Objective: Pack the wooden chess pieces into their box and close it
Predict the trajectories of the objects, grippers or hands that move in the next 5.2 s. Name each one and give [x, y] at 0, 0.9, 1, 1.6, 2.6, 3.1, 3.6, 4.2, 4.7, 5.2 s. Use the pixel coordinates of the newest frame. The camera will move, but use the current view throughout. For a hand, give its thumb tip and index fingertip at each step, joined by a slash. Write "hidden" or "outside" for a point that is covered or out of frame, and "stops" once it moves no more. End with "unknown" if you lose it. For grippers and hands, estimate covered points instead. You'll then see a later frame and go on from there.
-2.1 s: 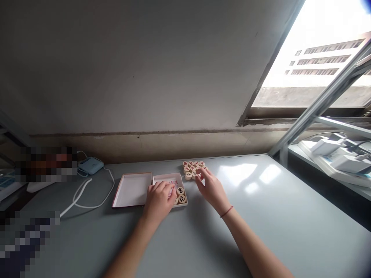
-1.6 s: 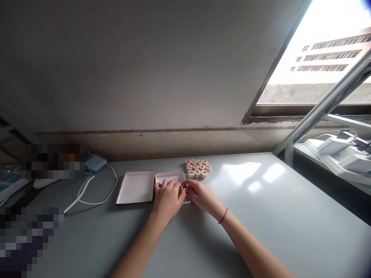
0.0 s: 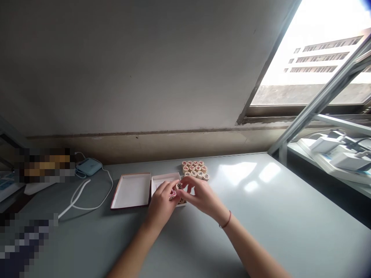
round wooden piece, black character: [179, 185] [207, 176] stops
round wooden piece, black character: hidden hidden hidden hidden hidden hidden [182, 184] [188, 184] [190, 184] hidden
round wooden piece, black character: hidden hidden hidden hidden hidden hidden [173, 184] [178, 188] [192, 181] [192, 181]
left hand: [179, 191]/[180, 182] [175, 189]/[179, 185] [174, 189]/[178, 186] [157, 193]/[156, 206] [163, 200]/[162, 204] [163, 199]/[162, 204] [174, 184]/[173, 184] [177, 192]/[179, 183] [181, 197]/[182, 184] [175, 206]/[175, 198]
right hand: [180, 189]/[180, 187] [208, 178]/[208, 177] [209, 178]/[208, 176] [177, 189]/[180, 197] [178, 186]/[181, 196] [179, 186]/[182, 195] [181, 188]/[180, 184] [181, 187]/[185, 186] [191, 187]/[189, 187] [195, 187]/[193, 185]

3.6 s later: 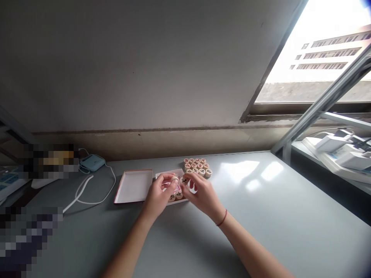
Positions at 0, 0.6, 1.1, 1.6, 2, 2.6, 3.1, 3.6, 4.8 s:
round wooden piece, black character: [184, 181] [190, 180] [192, 181] hidden hidden hidden hidden hidden hidden
round wooden piece, black character: [175, 180] [180, 184] [194, 178] stops
round wooden piece, black character: hidden hidden hidden hidden hidden hidden [180, 185] [200, 181] hidden
round wooden piece, black character: hidden hidden hidden [171, 196] [171, 196] hidden hidden [166, 177] [199, 178]
left hand: [177, 180]/[175, 180] [179, 189]/[181, 180] [183, 193]/[184, 181] [176, 202]/[176, 194] [176, 200]/[175, 195] [172, 191]/[171, 198] [179, 183]/[180, 185] [170, 179]/[168, 172] [183, 197]/[183, 187]
right hand: [184, 185]/[182, 180] [184, 183]/[187, 183] [193, 183]/[191, 184] [197, 184]/[195, 182] [195, 182]/[194, 181] [183, 199]/[189, 196] [180, 189]/[182, 188] [203, 184]/[204, 186] [203, 184]/[201, 182]

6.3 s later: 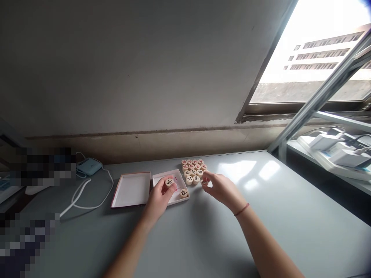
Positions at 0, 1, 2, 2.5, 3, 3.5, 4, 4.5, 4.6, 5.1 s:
round wooden piece, black character: [169, 182] [204, 179] stops
round wooden piece, black character: hidden hidden [182, 195] [182, 191] [211, 181] [209, 181] [209, 182] hidden hidden hidden
round wooden piece, black character: [184, 193] [184, 193] [184, 193] [184, 193] [184, 193] [183, 195] [178, 185] [210, 179] stops
left hand: [175, 183]/[173, 179] [186, 200]/[185, 186] [180, 200]/[182, 196] [180, 193]/[179, 193] [185, 198]/[181, 193] [184, 197]/[184, 199] [178, 186]/[178, 185] [169, 187]/[172, 189] [167, 188]/[171, 189] [170, 202]/[172, 205]
right hand: [207, 184]/[205, 184] [206, 183]/[203, 179] [191, 201]/[185, 191] [182, 193]/[182, 193] [215, 182]/[212, 180] [210, 177]/[212, 180] [181, 193]/[179, 188] [212, 181]/[212, 177] stops

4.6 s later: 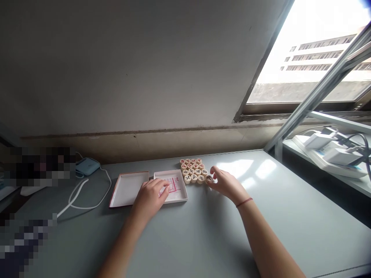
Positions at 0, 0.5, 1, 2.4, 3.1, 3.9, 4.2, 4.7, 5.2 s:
white cardboard box base: [170, 186] [170, 185] [168, 187] [166, 177] stops
red-edged box lid: [129, 189] [129, 189] [129, 189] [134, 186] stops
folded red-lined chessboard sheet: [171, 186] [171, 186] [161, 189] [200, 202] [208, 198] stops
left hand: [165, 187]/[169, 188] [169, 201]/[170, 204] [158, 207]/[160, 190] [158, 192]/[155, 196] [159, 191]/[156, 184] [168, 206]/[164, 213] stops
right hand: [210, 181]/[211, 177] [210, 181]/[209, 175] [170, 184]/[167, 181] [201, 202]/[193, 194] [183, 201]/[183, 200] [177, 200]/[181, 206] stops

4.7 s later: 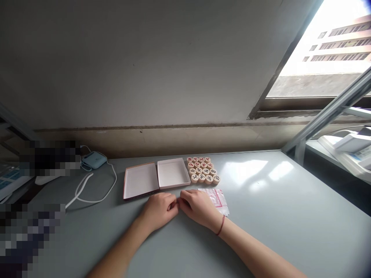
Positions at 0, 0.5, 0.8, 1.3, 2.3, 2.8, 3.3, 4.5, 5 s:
white cardboard box base: [173, 173] [173, 173] [173, 173] [173, 173] [174, 179] [174, 195] [175, 199] [180, 206] [180, 206]
folded red-lined chessboard sheet: [216, 201] [216, 201] [216, 201] [216, 201] [203, 204] [177, 197] [173, 198] [176, 208] [176, 208]
round wooden piece, red character: [190, 159] [190, 159] [190, 159] [190, 159] [190, 159] [190, 159] [190, 159] [175, 172] [166, 189]
left hand: [174, 204]/[169, 211] [174, 203]/[169, 210] [174, 203]/[169, 211] [174, 204]/[170, 211] [162, 196]/[174, 195] [179, 216]/[181, 216] [157, 189]/[162, 180] [158, 186]/[163, 183] [163, 190]/[167, 182]
right hand: [183, 199]/[187, 206] [183, 199]/[187, 206] [183, 199]/[187, 206] [185, 201]/[191, 208] [208, 195]/[206, 200] [182, 197]/[176, 191] [180, 202]/[178, 205] [176, 175]/[171, 171] [172, 190]/[166, 186]

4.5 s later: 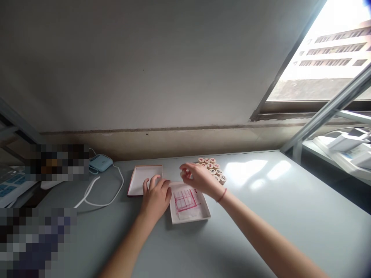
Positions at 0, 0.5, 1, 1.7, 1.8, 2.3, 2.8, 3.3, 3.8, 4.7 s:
round wooden piece, red character: [184, 173] [176, 190] [176, 191] stops
round wooden piece, red character: [201, 161] [201, 161] [201, 161] [198, 161] [197, 160] [194, 158] [193, 181] [197, 184] [184, 192] [183, 192]
left hand: [168, 187]/[172, 183] [172, 191]/[176, 183] [176, 194]/[177, 187] [173, 195]/[177, 190] [174, 195]/[177, 190] [185, 193]/[178, 173] [184, 185]/[187, 179] [185, 197]/[184, 198] [179, 195]/[178, 189] [177, 194]/[178, 192]
right hand: [186, 176]/[180, 172] [183, 191]/[176, 187] [183, 194]/[174, 194] [199, 161]/[199, 160] [200, 162]/[198, 159] [192, 158]/[194, 152] [195, 178]/[194, 178] [196, 187]/[193, 182] [188, 196]/[185, 195] [191, 187]/[190, 186]

